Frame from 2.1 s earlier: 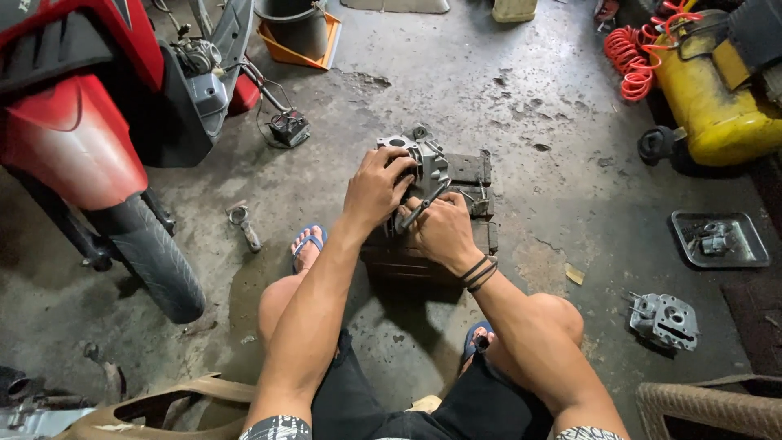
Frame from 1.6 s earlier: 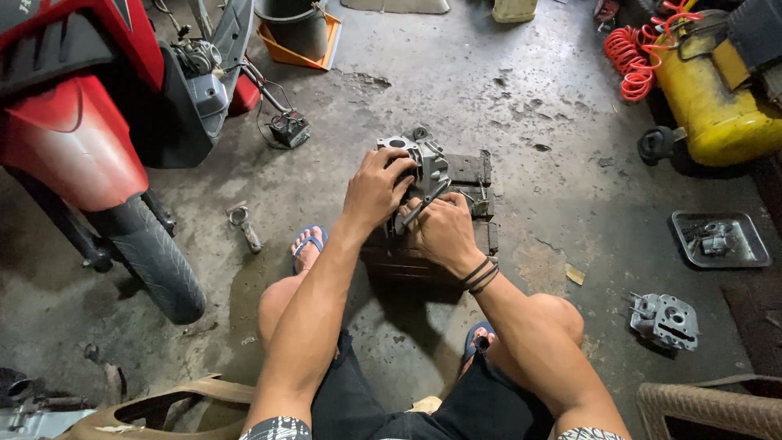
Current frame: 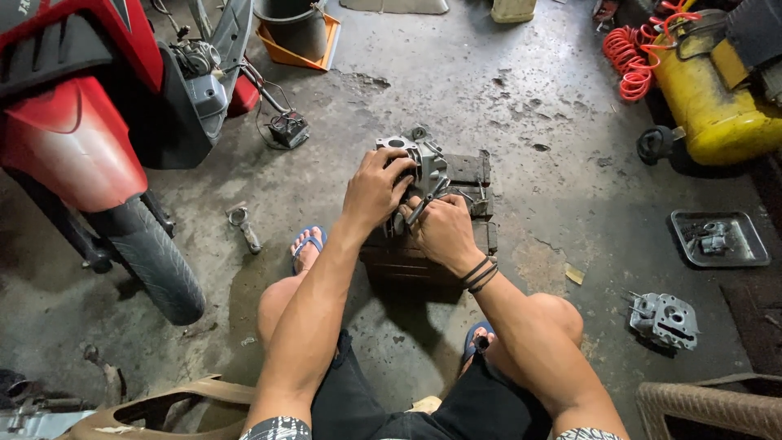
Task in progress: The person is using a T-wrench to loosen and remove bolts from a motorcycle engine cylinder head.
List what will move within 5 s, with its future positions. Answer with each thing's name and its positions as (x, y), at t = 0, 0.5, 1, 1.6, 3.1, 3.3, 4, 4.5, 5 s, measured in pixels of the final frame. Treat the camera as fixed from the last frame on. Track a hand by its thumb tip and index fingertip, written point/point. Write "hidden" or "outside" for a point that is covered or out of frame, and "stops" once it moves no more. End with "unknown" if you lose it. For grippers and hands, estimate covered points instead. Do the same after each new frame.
T-wrench with black handle: (426, 202) (426, 201) (422, 204) (421, 202) (434, 190) (437, 197) (456, 185) (442, 188) (445, 182)
right hand: (411, 217)/(411, 217) (406, 213)/(411, 216) (415, 218)/(413, 218) (415, 214)/(417, 220) (416, 203)/(427, 216) (415, 203)/(422, 212) (427, 195)/(434, 204) (420, 201)/(433, 211) (422, 199)/(432, 209)

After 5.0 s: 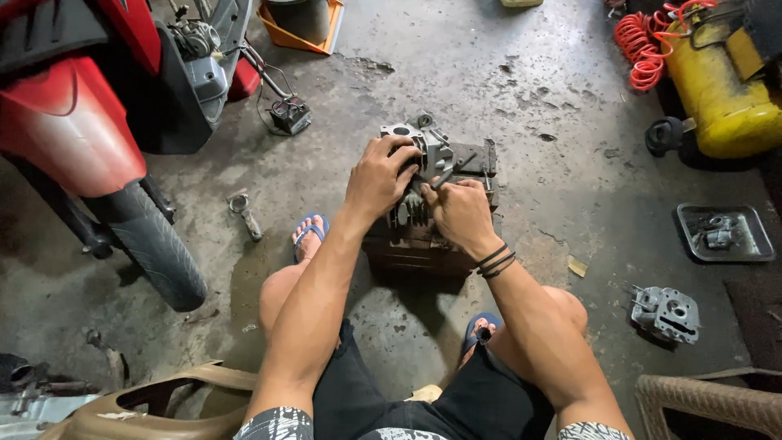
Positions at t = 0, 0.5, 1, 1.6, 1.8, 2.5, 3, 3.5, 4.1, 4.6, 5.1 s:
T-wrench with black handle: (451, 172) (448, 171) (454, 176) (471, 196) (467, 191) (466, 195) stops
left hand: (416, 167)/(418, 155) (400, 162)/(416, 142) (394, 168)/(405, 141) (397, 171)/(407, 146) stops
right hand: (427, 189)/(437, 199) (425, 190)/(437, 201) (427, 189)/(435, 195) (436, 175)/(433, 177) stops

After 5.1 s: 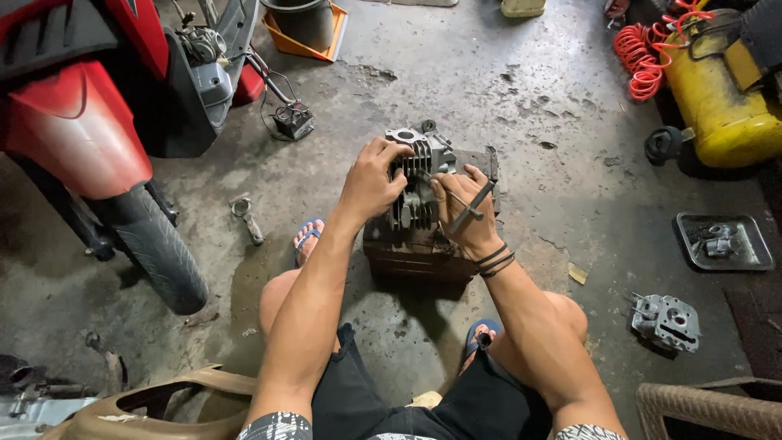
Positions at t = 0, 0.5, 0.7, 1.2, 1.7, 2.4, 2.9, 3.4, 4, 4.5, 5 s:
T-wrench with black handle: (466, 204) (468, 198) (468, 198) (469, 201) (467, 205) (471, 204) (466, 198) (463, 190) (477, 194) (454, 195) (426, 230)
left hand: (401, 177)/(412, 154) (401, 176)/(412, 154) (401, 176)/(412, 154) (400, 176)/(411, 137) (401, 178)/(405, 135) (397, 190)/(393, 142) (395, 198)/(384, 155) (395, 198)/(376, 147) (396, 193)/(385, 160) (396, 192)/(386, 159) (396, 187)/(387, 155)
right hand: (434, 182)/(433, 182) (435, 181)/(436, 183) (436, 180)/(436, 183) (436, 180)/(435, 182) (435, 182)/(434, 183) (434, 185)/(435, 188) (432, 187)/(434, 192) (428, 188)/(433, 193) (439, 183)/(441, 189) (422, 194)/(424, 198) (412, 209)/(424, 200)

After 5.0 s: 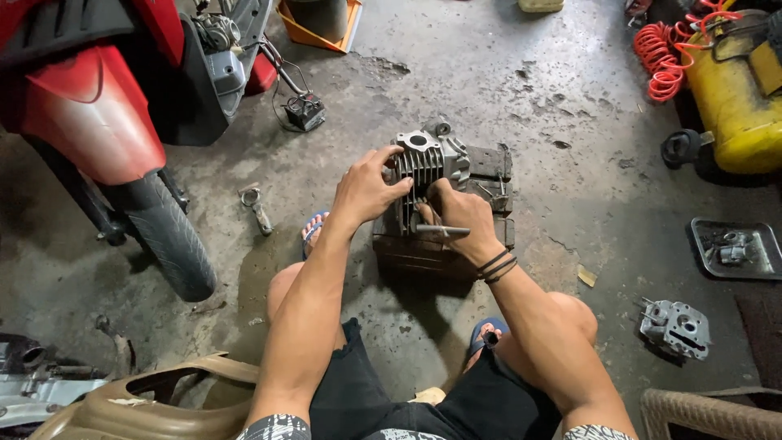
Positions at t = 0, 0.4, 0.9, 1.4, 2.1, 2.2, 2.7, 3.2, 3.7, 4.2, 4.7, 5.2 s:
T-wrench with black handle: (437, 227) (448, 222) (448, 228) (432, 210) (438, 205) (443, 201) (451, 193) (435, 203) (447, 194) (442, 198) (474, 182) (539, 162)
left hand: (410, 183)/(401, 151) (415, 173)/(405, 144) (418, 164)/(407, 138) stops
right hand: (424, 206)/(437, 197) (426, 204)/(436, 197) (432, 214)/(440, 204) (433, 201)/(431, 196) (434, 202)/(436, 191) (435, 198)/(440, 192) (438, 191)/(438, 186) (440, 199)/(433, 193) (441, 195)/(435, 186) (441, 201)/(434, 186) (450, 177)/(454, 180) (527, 153)/(515, 160)

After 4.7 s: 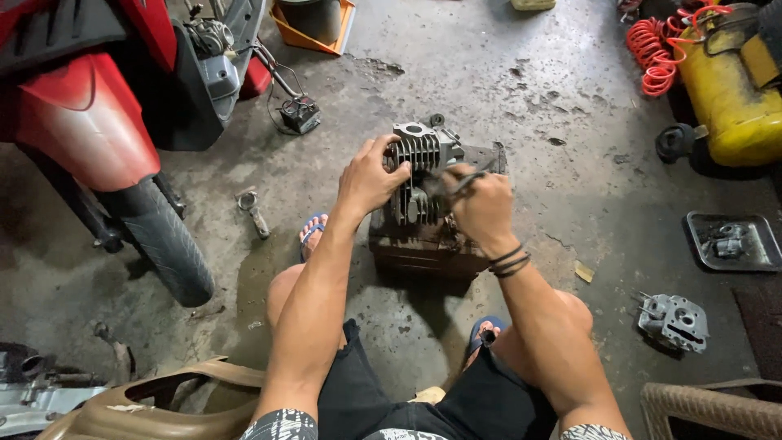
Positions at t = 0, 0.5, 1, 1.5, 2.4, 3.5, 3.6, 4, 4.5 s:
finned metal cylinder head: (419, 171) (427, 173) (426, 172) (434, 161) (425, 145) stops
T-wrench with black handle: (467, 181) (530, 160) (537, 164) (544, 201) (534, 214) (559, 178) (562, 182) (541, 182) (511, 188)
left hand: (410, 166)/(399, 139) (409, 164)/(399, 137) (410, 165)/(399, 138) (418, 140)/(406, 123) (398, 117)/(382, 107) (456, 239)/(457, 233) (454, 235)/(453, 237) (429, 213)/(430, 199) (402, 211)/(398, 218)
right hand: (443, 176)/(446, 180) (518, 151)/(507, 158) (528, 155)/(520, 162) (523, 191)/(520, 194) (514, 200)/(510, 197) (558, 185)/(557, 179) (556, 182)/(561, 179) (542, 192)/(539, 178) (511, 203)/(512, 193)

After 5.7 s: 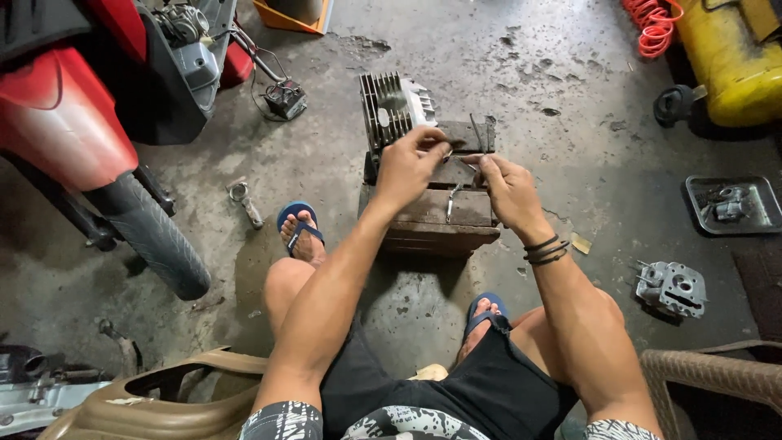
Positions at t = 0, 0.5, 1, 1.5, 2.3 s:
T-wrench with black handle: (481, 149) (467, 168) (502, 150) (482, 151) (481, 148)
left hand: (448, 151)/(448, 141) (444, 139)/(437, 126) (434, 137)/(433, 123) (468, 191)/(470, 186) (441, 225)/(442, 213)
right hand: (482, 157)/(468, 157) (465, 171)/(455, 183) (479, 164)/(478, 150) (475, 172)/(477, 164) (484, 150)/(479, 145)

